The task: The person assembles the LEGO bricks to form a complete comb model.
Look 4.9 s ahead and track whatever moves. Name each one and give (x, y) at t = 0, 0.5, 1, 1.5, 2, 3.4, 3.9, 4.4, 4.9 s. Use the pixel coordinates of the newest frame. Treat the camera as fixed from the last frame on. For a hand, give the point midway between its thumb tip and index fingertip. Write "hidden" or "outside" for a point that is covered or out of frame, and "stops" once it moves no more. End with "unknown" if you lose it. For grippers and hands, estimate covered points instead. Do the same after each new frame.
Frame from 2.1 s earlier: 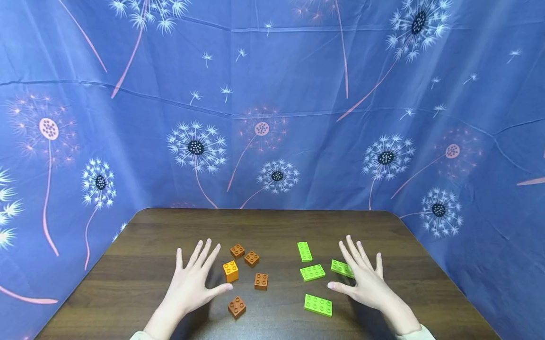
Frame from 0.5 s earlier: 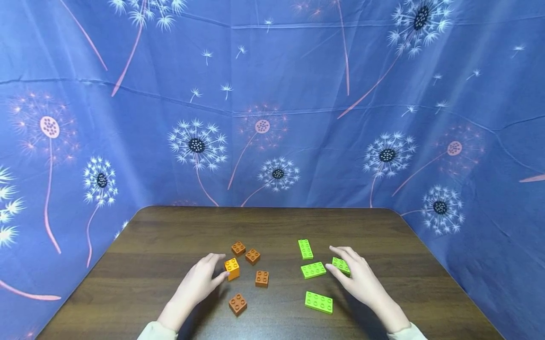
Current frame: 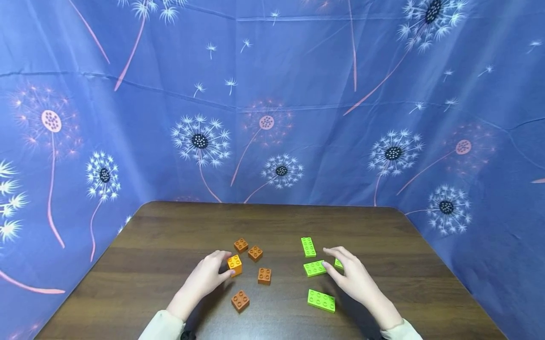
orange-yellow 2x2 brick: (235, 265) (235, 265) (236, 266) (241, 263) (260, 276) (274, 307) stops
brown 2x2 brick: (264, 276) (264, 276) (264, 276) (264, 276) (264, 276) (264, 276) (264, 275) (267, 275) (277, 268)
left hand: (237, 266) (236, 268) (237, 269) (242, 264) (261, 278) (276, 310) (276, 311) (276, 312) (279, 314)
right hand: (329, 259) (323, 260) (312, 261) (301, 261) (290, 263) (271, 276) (268, 277) (271, 277) (280, 271)

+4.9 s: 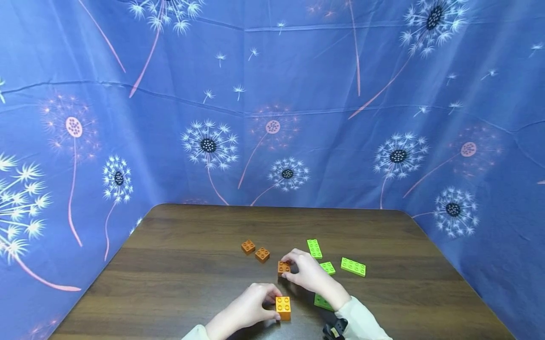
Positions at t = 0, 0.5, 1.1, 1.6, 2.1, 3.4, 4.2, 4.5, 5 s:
brown 2x2 brick: (284, 268) (291, 265) (300, 271) (299, 281) (292, 289) (289, 297) stops
right hand: (287, 271) (294, 268) (303, 274) (303, 284) (296, 294) (293, 301) (292, 302) stops

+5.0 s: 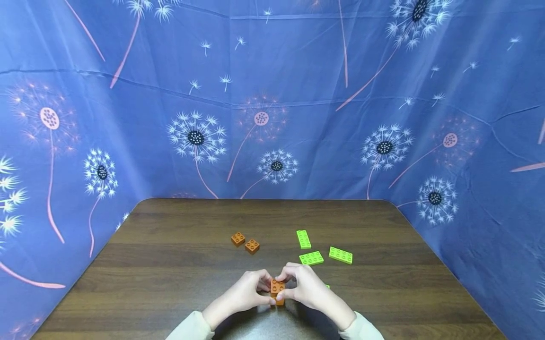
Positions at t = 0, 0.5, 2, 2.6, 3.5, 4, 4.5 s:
right hand: (281, 295) (282, 296) (313, 259) (318, 257) (315, 261) (317, 263) (318, 259)

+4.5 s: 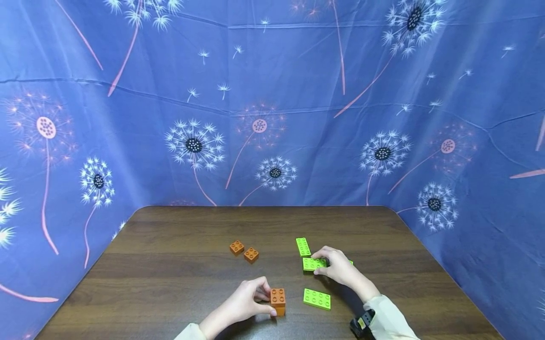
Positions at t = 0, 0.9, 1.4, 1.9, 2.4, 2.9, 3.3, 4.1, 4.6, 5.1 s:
lime green 2x4 plate: (315, 264) (306, 267) (297, 275) (288, 285) (286, 290) stops
right hand: (319, 267) (309, 271) (299, 278) (290, 290) (287, 294) (286, 302) stops

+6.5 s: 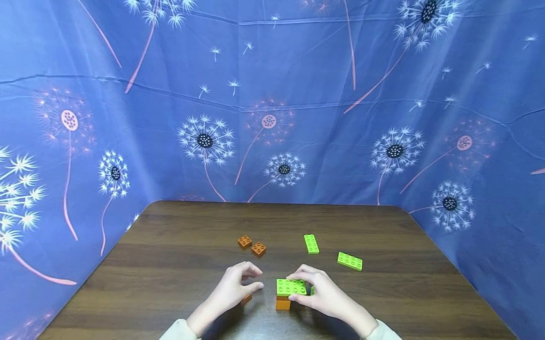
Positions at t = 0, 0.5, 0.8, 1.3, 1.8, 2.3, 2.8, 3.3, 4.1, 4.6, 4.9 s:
brown 2x2 brick: (246, 298) (246, 298) (243, 294) (243, 294) (251, 278) (266, 274) (281, 280) (284, 283) stops
left hand: (266, 284) (251, 293) (250, 298) (249, 297) (260, 281) (274, 275) (287, 278) (290, 285) stops

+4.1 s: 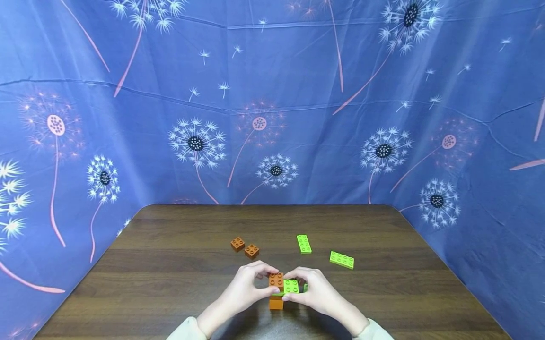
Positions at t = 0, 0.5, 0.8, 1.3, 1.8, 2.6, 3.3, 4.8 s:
right hand: (288, 291) (287, 292) (287, 291) (286, 292) (286, 292) (286, 292) (287, 293) (335, 253)

